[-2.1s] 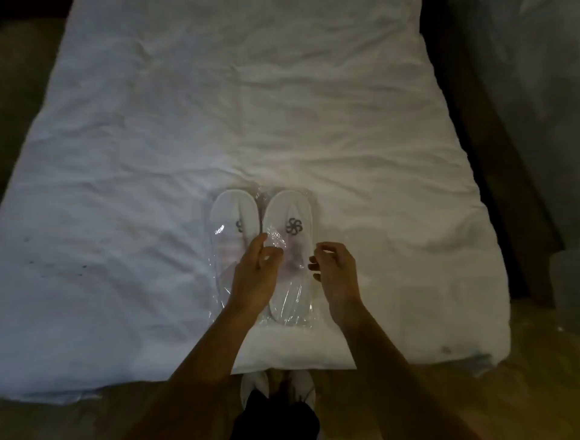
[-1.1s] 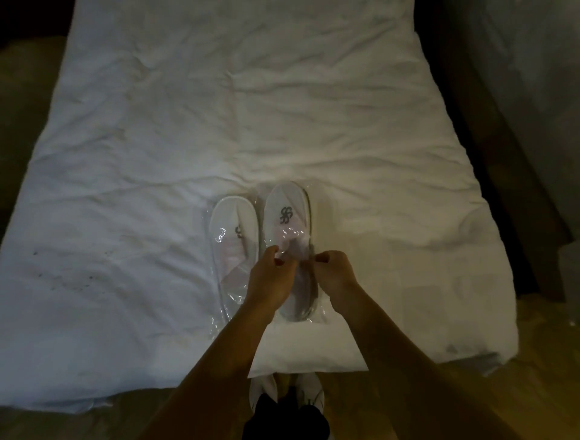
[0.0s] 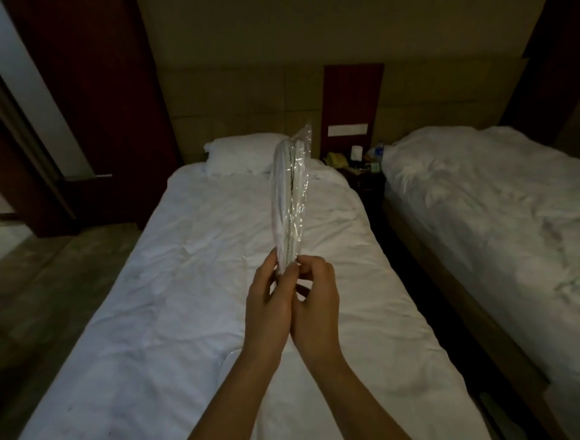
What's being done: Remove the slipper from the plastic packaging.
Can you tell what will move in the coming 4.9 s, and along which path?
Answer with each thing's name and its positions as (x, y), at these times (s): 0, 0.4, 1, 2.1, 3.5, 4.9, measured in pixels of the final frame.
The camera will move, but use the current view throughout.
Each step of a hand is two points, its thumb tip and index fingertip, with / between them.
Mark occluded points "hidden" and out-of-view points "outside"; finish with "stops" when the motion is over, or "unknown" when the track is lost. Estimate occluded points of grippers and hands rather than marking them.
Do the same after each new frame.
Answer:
white slipper with flower logo: (295, 210) (284, 206) (245, 170) (268, 143) (272, 186) (283, 301)
clear plastic slipper bag: (289, 209) (280, 203) (241, 170) (266, 144) (267, 179) (237, 261)
left hand: (293, 265)/(291, 247) (282, 272)/(283, 250) (228, 210)/(231, 194) (264, 171)/(262, 161) (269, 196)/(269, 191) (247, 265)/(250, 266)
right hand: (280, 278)/(290, 263) (267, 292)/(277, 263) (258, 260)/(252, 252) (276, 256)/(277, 255) (296, 246)/(298, 251) (322, 337)/(330, 343)

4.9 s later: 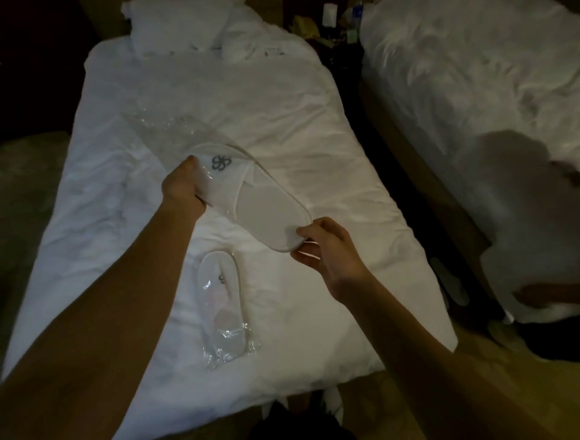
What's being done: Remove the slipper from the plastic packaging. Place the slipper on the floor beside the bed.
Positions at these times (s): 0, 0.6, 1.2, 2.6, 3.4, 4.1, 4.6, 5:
white slipper with folded upper and flower logo: hidden hidden hidden (177, 260) (205, 273) (309, 267) (450, 294) (503, 297)
white slipper with flower logo: (248, 196) (252, 254) (276, 236) (200, 251) (232, 275) (353, 287) (500, 321) (545, 324)
clear plastic slipper bag: (186, 154) (152, 182) (267, 266) stops
left hand: (199, 158)/(204, 160) (156, 200)/(162, 196) (190, 222)/(192, 213) (196, 270)/(242, 260) (221, 307)/(229, 298) (294, 297)/(281, 276) (428, 347)/(424, 303) (481, 324)/(474, 299)
right hand: (297, 230)/(306, 235) (310, 289)/(322, 297) (326, 291)/(332, 297) (244, 308)/(233, 301) (229, 260)/(235, 255) (366, 273)/(374, 263) (519, 312)/(525, 305) (572, 314)/(568, 309)

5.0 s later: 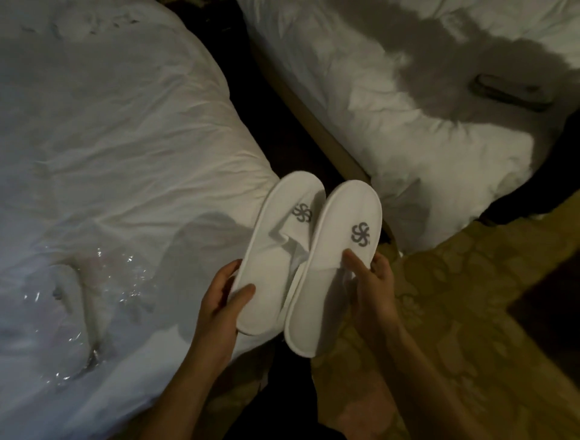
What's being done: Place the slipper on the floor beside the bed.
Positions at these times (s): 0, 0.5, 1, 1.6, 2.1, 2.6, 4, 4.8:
white slipper with folded upper and flower logo: (276, 253) (309, 200) (316, 175) (313, 198) (356, 206) (364, 221) (339, 246) (332, 251)
white slipper with flower logo: (332, 268) (349, 225) (347, 204) (334, 234) (359, 240) (358, 238) (324, 261) (318, 263)
left hand: (252, 287)/(246, 262) (309, 240)/(297, 223) (318, 206)/(300, 206) (292, 227)/(289, 212) (313, 201)/(319, 208) (316, 209)/(313, 214) (330, 267)/(316, 263) (322, 270)/(314, 273)
right hand: (345, 253)/(357, 247) (362, 210)/(368, 213) (359, 199)/(361, 207) (358, 182)/(352, 180) (392, 207)/(390, 208) (392, 225)/(392, 227) (352, 268)/(349, 265) (338, 259)/(345, 250)

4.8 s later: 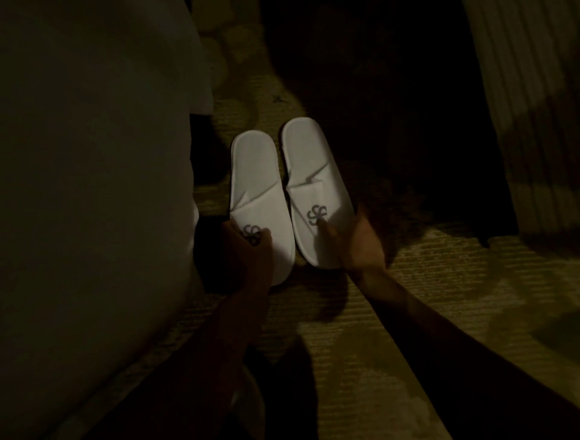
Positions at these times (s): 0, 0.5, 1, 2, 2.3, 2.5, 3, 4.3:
white slipper with folded upper and flower logo: (316, 192) (297, 193) (290, 198) (280, 209) (280, 210) (280, 210) (278, 211) (283, 213)
white slipper with flower logo: (260, 207) (240, 198) (231, 208) (228, 211) stops
left hand: (262, 229)/(239, 227) (227, 207)/(216, 211) (211, 218)/(203, 213) (209, 225)/(202, 223) (209, 225)/(204, 223) (209, 224)/(211, 224) (216, 231)/(191, 223) (210, 246)/(203, 228)
right hand: (319, 220)/(355, 205) (293, 220)/(327, 176) (287, 225)/(310, 179) (282, 232)/(299, 184) (281, 234)/(294, 189) (281, 235)/(294, 190) (281, 237)/(293, 194) (283, 247)/(300, 201)

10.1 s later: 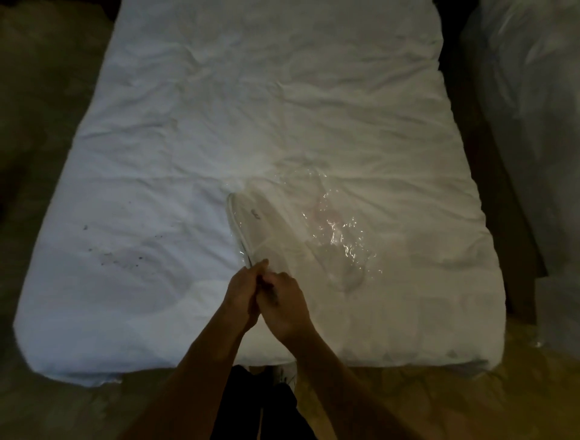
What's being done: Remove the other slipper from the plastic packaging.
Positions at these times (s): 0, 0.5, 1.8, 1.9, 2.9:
stacked pair of white slippers: (257, 245) (239, 190) outside outside outside
clear plastic slipper bag: (256, 245) (236, 188) outside outside outside
left hand: (264, 264)/(274, 264) (242, 232)/(249, 218) outside outside outside
right hand: (262, 289)/(252, 290) (257, 255)/(249, 250) (257, 170)/(234, 140) (261, 174)/(230, 143) (264, 7)/outside

